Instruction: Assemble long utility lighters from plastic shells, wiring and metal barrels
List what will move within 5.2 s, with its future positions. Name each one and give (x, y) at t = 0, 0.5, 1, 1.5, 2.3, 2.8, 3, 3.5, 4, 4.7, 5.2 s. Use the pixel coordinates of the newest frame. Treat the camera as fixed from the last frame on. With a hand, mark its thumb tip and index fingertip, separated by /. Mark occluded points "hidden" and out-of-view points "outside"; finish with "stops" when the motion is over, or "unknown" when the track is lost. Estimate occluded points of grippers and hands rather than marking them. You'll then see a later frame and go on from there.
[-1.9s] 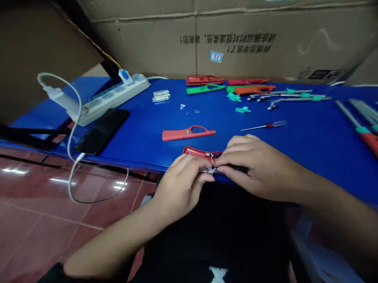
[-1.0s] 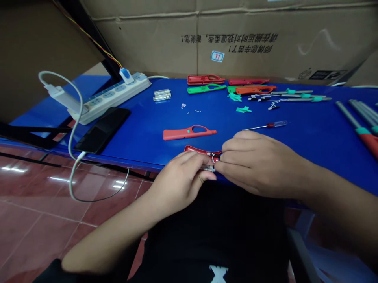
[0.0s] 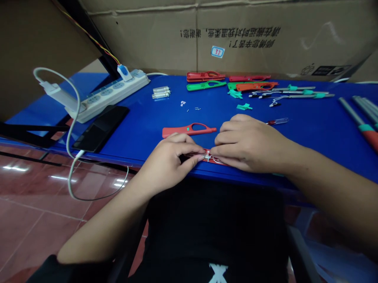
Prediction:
red lighter body with metal barrel: (209, 156) (210, 154) (216, 155) (221, 154) (221, 154) (225, 154) (224, 154) (223, 154) (222, 155) stops
teal plastic trigger: hidden hidden (238, 141) (238, 141) (238, 141) (238, 141) (235, 142) (228, 154) (226, 156) (221, 154) (223, 156)
left hand: (204, 156)/(209, 154) (203, 156)/(206, 154) (202, 157)/(208, 152) (207, 154)/(211, 150) (210, 158)/(218, 161) (210, 160)/(217, 161) (210, 160)/(218, 161) (212, 160)/(221, 157) stops
right hand: (215, 157)/(213, 156) (223, 163)/(213, 159) (241, 158)/(232, 151) (248, 141)/(247, 143) (234, 163)/(226, 165) (249, 146)/(247, 145) (245, 144)/(240, 148) (240, 158)/(239, 164) (237, 159)/(240, 168) (233, 160)/(231, 167) (236, 159)/(236, 169)

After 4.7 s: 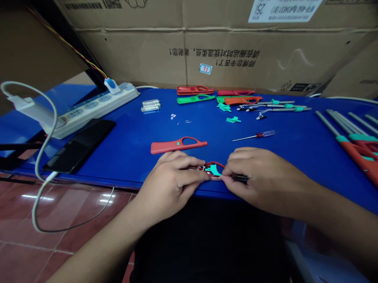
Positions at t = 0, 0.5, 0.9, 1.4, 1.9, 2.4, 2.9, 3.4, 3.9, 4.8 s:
left hand: (204, 179)/(215, 177) (204, 180)/(214, 177) (202, 179)/(214, 176) (203, 179)/(215, 177) (202, 177)/(215, 178) (201, 178)/(215, 179) (203, 180)/(213, 175) (202, 177)/(212, 174) (201, 178)/(213, 173) (201, 177)/(206, 166)
right hand: (225, 176)/(224, 184) (229, 175)/(229, 186) (227, 173)/(232, 185) (222, 174)/(229, 184) (222, 176)/(226, 184) (215, 175)/(226, 176) (227, 177)/(223, 176) (230, 182)/(223, 180) (230, 185)/(220, 179) (228, 185)/(221, 179)

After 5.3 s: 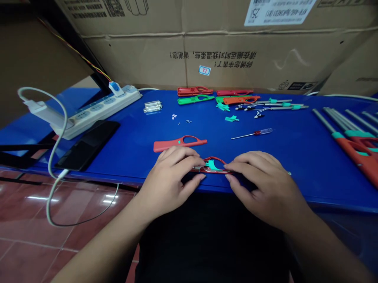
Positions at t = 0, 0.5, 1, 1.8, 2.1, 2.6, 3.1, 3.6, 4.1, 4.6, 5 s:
red plastic cover shell: (179, 144) (179, 144) (179, 144) (179, 144) (179, 144) (179, 144) (179, 144) (179, 144) (179, 144) (180, 143) (189, 148)
left hand: (201, 174)/(205, 165) (198, 175)/(204, 169) (197, 174)/(204, 170) (196, 175)/(205, 167) (195, 177)/(204, 169) (195, 177)/(203, 168) (198, 173)/(205, 169) (186, 172)/(203, 169) (181, 172)/(202, 171) (171, 155)/(175, 137) (174, 158)/(172, 148)
right hand: (231, 176)/(226, 169) (232, 175)/(227, 169) (227, 175)/(220, 172) (226, 174)/(221, 175) (226, 174)/(220, 176) (226, 174)/(221, 176) (226, 173)/(218, 173) (229, 174)/(220, 173) (229, 174)/(220, 173) (243, 164)/(236, 152) (245, 155)/(237, 144)

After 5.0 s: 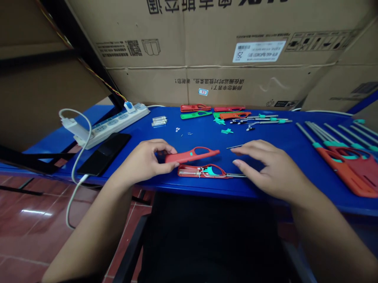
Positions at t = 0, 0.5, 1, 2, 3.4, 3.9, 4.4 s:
red lighter body with metal barrel: (208, 172) (211, 172) (209, 173) (207, 177) (217, 181) (218, 176) (218, 174)
red plastic cover shell: (191, 156) (204, 169) (205, 171) (204, 176) (214, 179) (217, 175) (215, 173)
left hand: (178, 164)/(176, 156) (190, 175)/(193, 167) (192, 181)/(192, 169) (192, 183)/(196, 170) (198, 182)/(207, 176) (205, 176)/(211, 169) (205, 176)/(213, 167)
right hand: (237, 161)/(230, 152) (232, 172)/(227, 170) (231, 177)/(228, 175) (223, 180)/(218, 177) (222, 186)/(222, 178) (222, 181)/(220, 171) (244, 180)/(239, 175)

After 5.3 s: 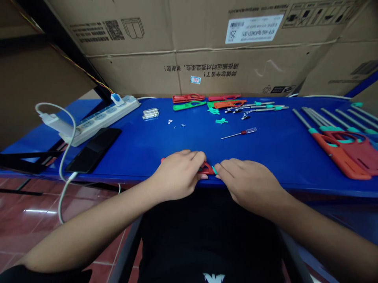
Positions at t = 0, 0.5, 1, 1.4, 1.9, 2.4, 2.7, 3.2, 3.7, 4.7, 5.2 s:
red lighter body with metal barrel: (206, 169) (208, 170) (207, 161) (204, 164) (208, 172) (217, 173) (218, 184) (206, 181) (192, 144) (195, 147) (195, 146)
red plastic cover shell: (203, 167) (206, 169) (205, 161) (202, 163) (206, 171) (210, 182) (213, 200) (201, 195) (195, 149) (199, 151) (199, 151)
teal plastic trigger: hidden hidden (202, 158) (206, 162) (212, 167) (220, 173) (221, 185) (210, 179) (197, 147) hidden hidden
left hand: (204, 173)/(201, 168) (203, 172)/(203, 170) (206, 169)/(205, 153) (196, 169)/(191, 166) (194, 176)/(190, 174) (210, 178)/(215, 194) (220, 196)/(218, 218) (209, 185)/(184, 203) (204, 156)/(200, 177) (195, 139)/(191, 158) (196, 140)/(196, 158)
right hand: (227, 175)/(218, 173) (225, 175)/(214, 174) (220, 165)/(219, 161) (214, 167)/(211, 161) (213, 184)/(219, 171) (218, 151)/(225, 175) (205, 162)/(220, 180) (201, 168)/(209, 181) (203, 173)/(196, 142) (206, 163)/(196, 144) (200, 158)/(193, 145)

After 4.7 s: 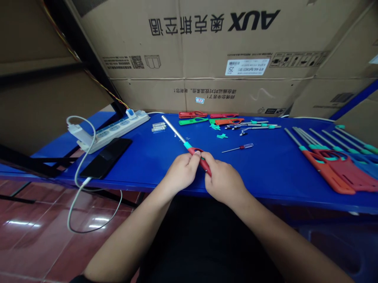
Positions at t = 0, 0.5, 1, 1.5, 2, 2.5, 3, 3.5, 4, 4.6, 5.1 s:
red lighter body with metal barrel: (199, 158) (199, 157) (200, 157) (192, 154) (202, 176) (199, 174) (192, 173) (197, 176) (193, 173) (196, 176) (199, 184)
red plastic cover shell: (203, 162) (203, 161) (204, 162) (198, 159) (207, 178) (203, 175) (198, 174) (199, 176) (197, 172) (203, 174) (207, 182)
left hand: (200, 151)/(196, 168) (201, 151)/(200, 168) (203, 151)/(200, 169) (189, 137)/(185, 158) (202, 176)/(202, 168) (199, 174)/(200, 168) (191, 177)/(194, 169) (195, 177)/(198, 172) (191, 178)/(191, 166) (182, 180)/(185, 170) (182, 187)/(185, 174)
right hand: (209, 173)/(200, 155) (203, 168)/(198, 156) (204, 167)/(198, 157) (208, 174)/(208, 162) (211, 184)/(207, 180) (205, 179)/(208, 173) (215, 181)/(213, 176) (203, 182)/(208, 179) (203, 177)/(205, 172) (215, 181)/(209, 172) (220, 189)/(216, 182)

